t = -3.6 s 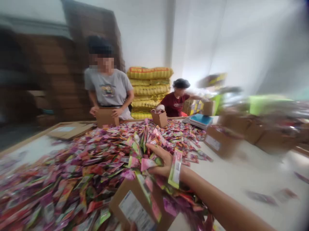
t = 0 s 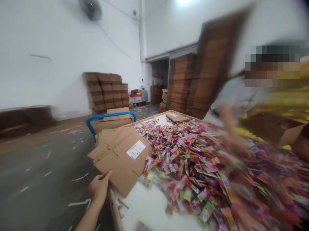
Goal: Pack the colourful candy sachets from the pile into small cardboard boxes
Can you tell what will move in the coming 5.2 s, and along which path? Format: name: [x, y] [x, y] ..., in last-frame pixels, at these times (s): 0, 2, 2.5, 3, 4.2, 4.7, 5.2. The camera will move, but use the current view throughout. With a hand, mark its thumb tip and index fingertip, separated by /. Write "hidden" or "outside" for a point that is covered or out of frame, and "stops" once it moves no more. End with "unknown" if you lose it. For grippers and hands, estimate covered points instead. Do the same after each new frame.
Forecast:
small cardboard box with white label: [126, 160] outside outside outside hidden hidden outside
handful of colourful candy sachets: hidden hidden hidden hidden hidden [285, 229] [280, 212]
left hand: [110, 171]/[104, 177] outside/[207, 206] unknown

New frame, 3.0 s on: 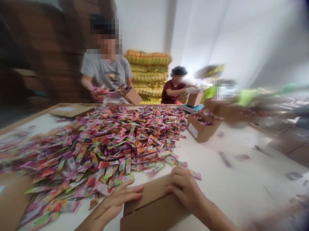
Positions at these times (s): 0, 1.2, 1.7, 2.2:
small cardboard box with white label: [154, 207] hidden hidden [138, 163]
handful of colourful candy sachets: hidden hidden [151, 145] [141, 141]
right hand: [165, 193]/[164, 190] [171, 135]/[173, 138] [144, 144]/[143, 144] [148, 148]/[140, 139]

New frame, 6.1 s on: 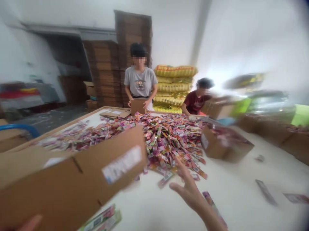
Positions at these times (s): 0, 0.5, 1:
right hand: [174, 180]/[177, 159] [214, 186]/[206, 183] [201, 183]/[198, 169]

